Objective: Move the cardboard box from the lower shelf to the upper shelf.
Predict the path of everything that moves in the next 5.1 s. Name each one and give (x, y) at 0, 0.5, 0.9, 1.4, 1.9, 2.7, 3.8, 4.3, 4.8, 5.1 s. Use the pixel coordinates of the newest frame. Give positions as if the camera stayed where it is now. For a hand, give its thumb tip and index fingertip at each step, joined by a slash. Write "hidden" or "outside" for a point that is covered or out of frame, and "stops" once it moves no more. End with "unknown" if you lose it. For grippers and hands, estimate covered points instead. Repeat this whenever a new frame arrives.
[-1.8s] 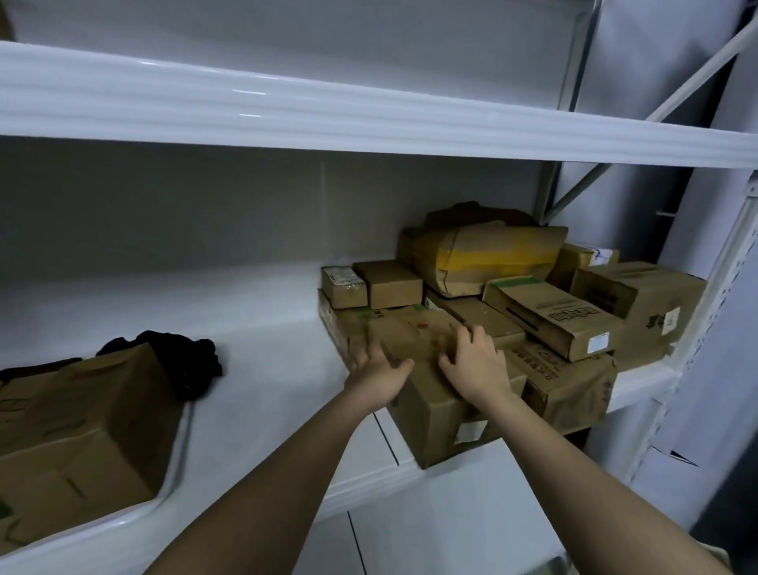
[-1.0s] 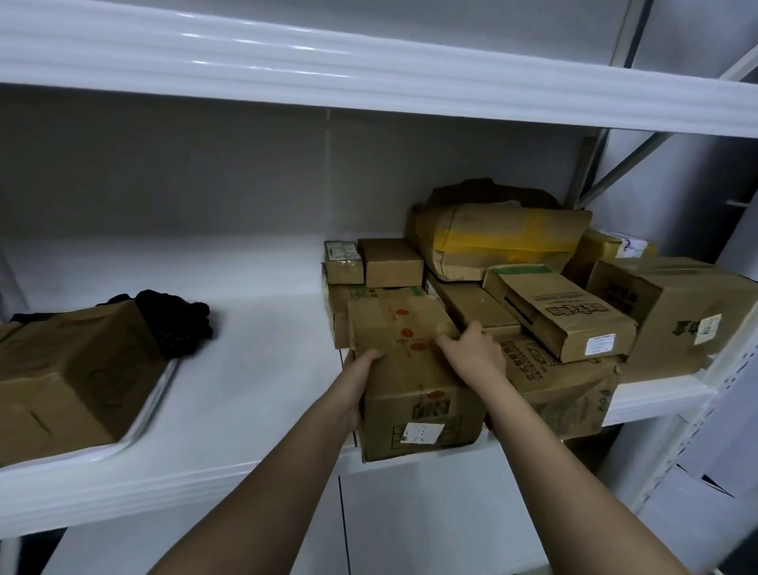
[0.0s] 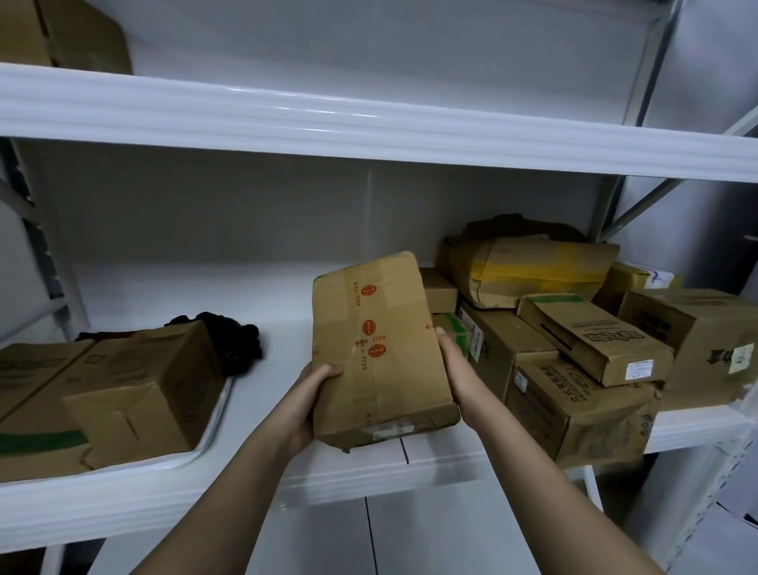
taped cardboard box with red logos: (379, 351) (363, 347) (377, 350) (378, 382) (376, 360) (379, 333) (531, 337) (681, 127) outside outside
left hand: (342, 365)/(347, 359) (324, 394)/(319, 360) (314, 371)/(323, 345) (313, 329)/(329, 325) (347, 344)/(330, 306) (329, 366)/(319, 289) (637, 291)/(643, 225) outside outside outside
right hand: (435, 325)/(426, 333) (430, 335)/(427, 308) (438, 325)/(408, 342) (429, 360)/(427, 333) (418, 352)/(434, 342) (475, 329)/(428, 327) unknown

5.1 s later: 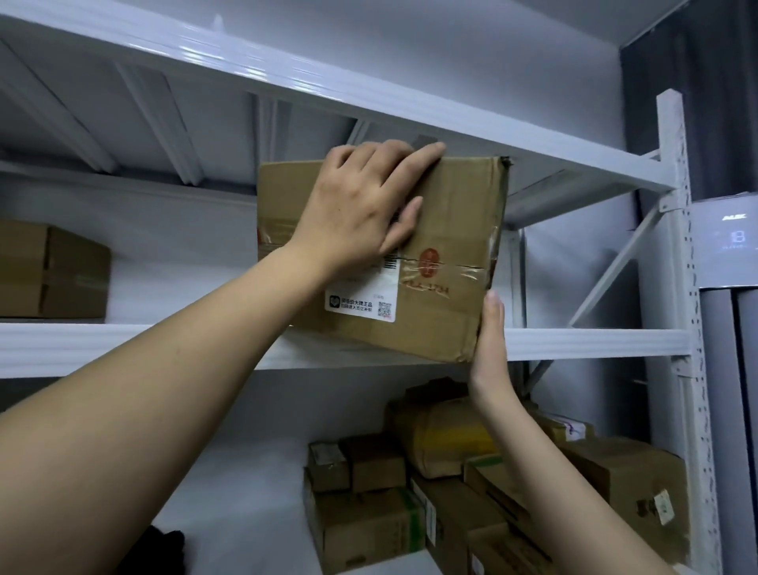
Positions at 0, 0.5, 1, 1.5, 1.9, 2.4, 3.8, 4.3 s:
taped cardboard box with red logos: (381, 255) (296, 244) (233, 250) (172, 256) (138, 262) (116, 266) (118, 270) (122, 263)
left hand: (416, 189)/(426, 140) (324, 173)/(292, 154) (245, 197)/(216, 183) (156, 213)/(138, 192) (81, 181)/(85, 188) outside/(21, 208) outside/(27, 217) (17, 225)/(22, 183)
right hand: (485, 291)/(460, 293) (325, 261)/(368, 210) (239, 265)/(310, 211) (155, 233)/(184, 204) (89, 236)/(129, 207) (87, 242)/(114, 216) (118, 296)/(139, 284) (133, 276)/(163, 272)

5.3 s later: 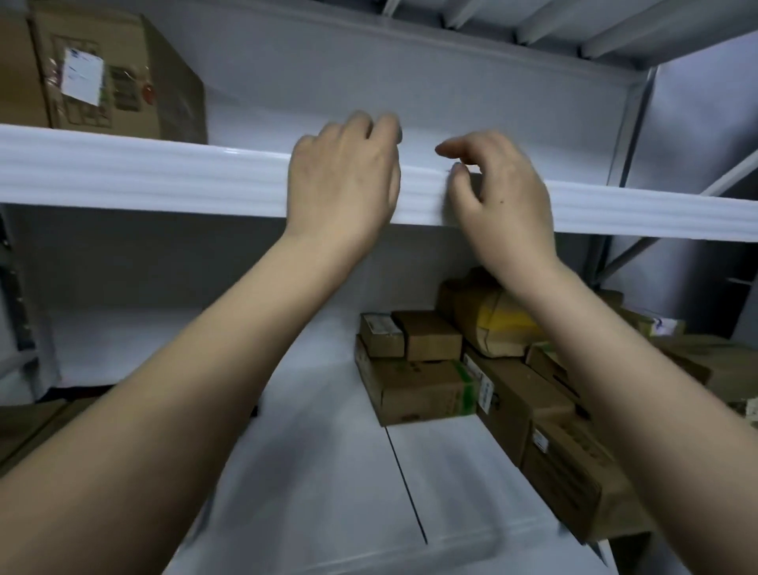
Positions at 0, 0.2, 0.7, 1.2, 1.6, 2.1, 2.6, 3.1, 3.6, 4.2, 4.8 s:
small narrow cardboard box labeled 1004: (381, 334) (381, 334) (381, 334) (381, 334) (381, 334) (382, 335) (379, 337) (371, 343) (341, 344) (336, 397) (319, 352)
flat plain cardboard box labeled 6232: (428, 334) (428, 334) (428, 334) (428, 334) (428, 334) (429, 335) (423, 335) (419, 341) (425, 361) (433, 400) (387, 413)
left hand: (374, 150)/(380, 137) (401, 216)/(409, 182) (384, 360)/(385, 316) (385, 374)/(367, 343) (399, 348)/(373, 336) (390, 333)/(364, 334) (378, 324)/(365, 332) (369, 332)/(367, 341) (340, 349)/(338, 352) (338, 392)/(301, 377) (321, 379)/(285, 358)
right hand: (461, 163)/(441, 146) (460, 239)/(466, 187) (423, 350)/(430, 313) (409, 366)/(427, 354) (430, 345)/(453, 340) (447, 336)/(462, 354) (444, 323)/(463, 347) (439, 330)/(450, 345) (460, 349)/(470, 360) (482, 378)/(487, 388) (436, 379)/(444, 392)

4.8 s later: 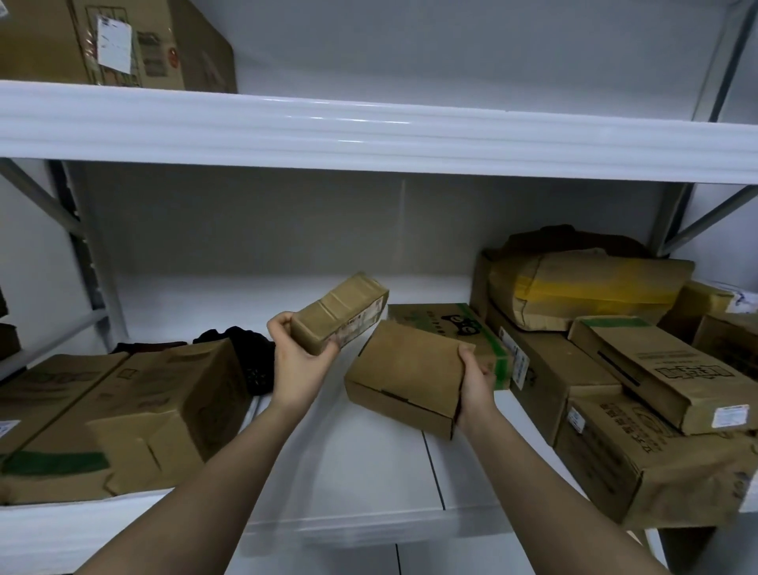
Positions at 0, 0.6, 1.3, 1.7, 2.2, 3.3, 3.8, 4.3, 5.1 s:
small narrow cardboard box labeled 1004: (340, 313) (367, 347) (371, 349) (371, 359) (360, 336) (413, 268) hidden hidden outside
flat plain cardboard box labeled 6232: (407, 376) (404, 384) (402, 389) (392, 397) (398, 385) (498, 349) (468, 249) (425, 104) (118, 26)
left hand: (338, 337)/(302, 316) (361, 376)/(341, 351) (332, 354)/(372, 316) (377, 340)/(366, 318) (364, 361)/(385, 318) (408, 296)/(375, 244) (286, 36)/outside outside outside
right hand: (458, 344)/(469, 358) (437, 340)/(442, 351) (440, 343)/(444, 358) (430, 344)/(434, 363) (442, 345)/(443, 363) (599, 305)/(571, 310) unknown

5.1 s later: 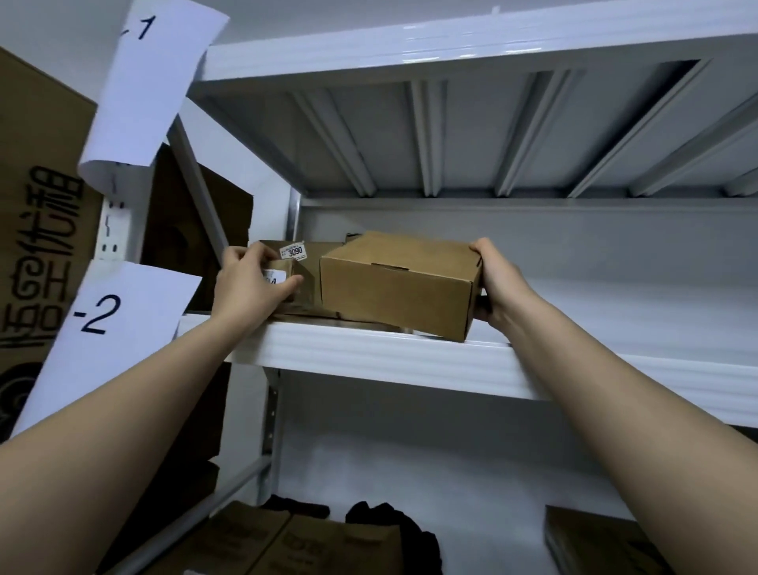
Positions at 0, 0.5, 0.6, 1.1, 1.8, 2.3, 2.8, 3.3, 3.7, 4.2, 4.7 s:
small narrow cardboard box labeled 1004: (278, 282) (251, 297) (242, 297) (213, 293) stops
flat plain cardboard box labeled 6232: (402, 283) (373, 277) (366, 273) (352, 276) (355, 279) (357, 259) (359, 239) (365, 259) (367, 256) (390, 260) (342, 248)
left hand: (302, 275)/(278, 257) (271, 301)/(258, 275) (266, 305)/(258, 277) (250, 304)/(237, 288) (282, 233)/(276, 240) (331, 250)/(326, 253) (336, 265)/(306, 211) (332, 273)/(318, 220) (329, 277)/(315, 217) (314, 248)/(315, 237) (310, 239)/(281, 219)
right hand: (466, 250)/(457, 257) (426, 244)/(426, 252) (419, 240)/(418, 251) (400, 240)/(396, 252) (402, 240)/(398, 253) (395, 207)/(410, 204) (412, 222)/(411, 227) (404, 235)/(406, 243) (417, 229)/(422, 230) (436, 226)/(460, 225) (370, 259)/(396, 237)

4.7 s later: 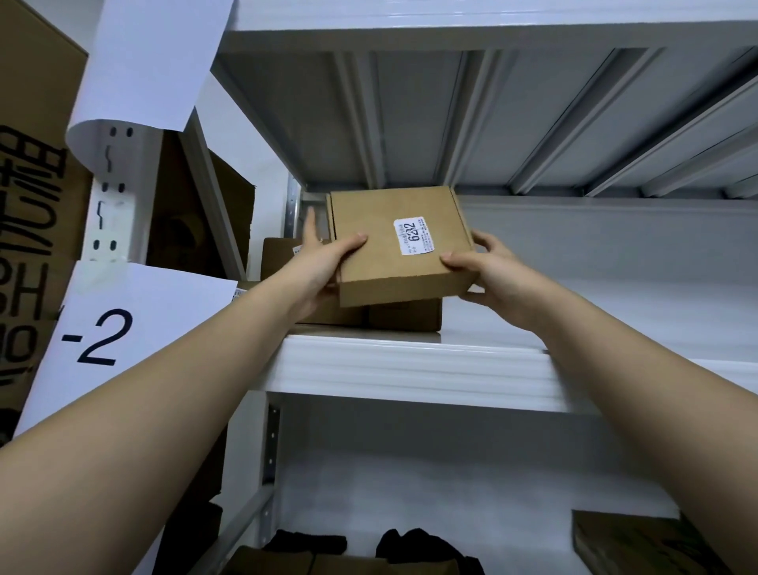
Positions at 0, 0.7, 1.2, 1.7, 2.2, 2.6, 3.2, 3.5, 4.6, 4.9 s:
taped cardboard box with red logos: (405, 315) (405, 315) (405, 315) (405, 315) (405, 315) (405, 315) (405, 315) (360, 273) (392, 279) (386, 278)
flat plain cardboard box labeled 6232: (400, 245) (388, 253) (361, 273) (345, 275) (334, 276) (325, 275) stops
left hand: (368, 234)/(320, 211) (375, 232)/(362, 190) (320, 288)/(296, 262) (332, 305)/(313, 290) (341, 317)/(337, 317) (346, 319)/(342, 324) (347, 325)/(345, 325) (349, 319)/(343, 320) (357, 323)/(349, 325) (355, 316)/(346, 320)
right hand: (439, 259)/(457, 233) (400, 276)/(404, 223) (368, 281)/(392, 287) (374, 302)/(382, 299) (354, 319)/(356, 312) (351, 323)/(365, 295) (352, 324)/(351, 308) (364, 311)/(370, 297) (413, 324)/(433, 309) (417, 326)/(433, 321)

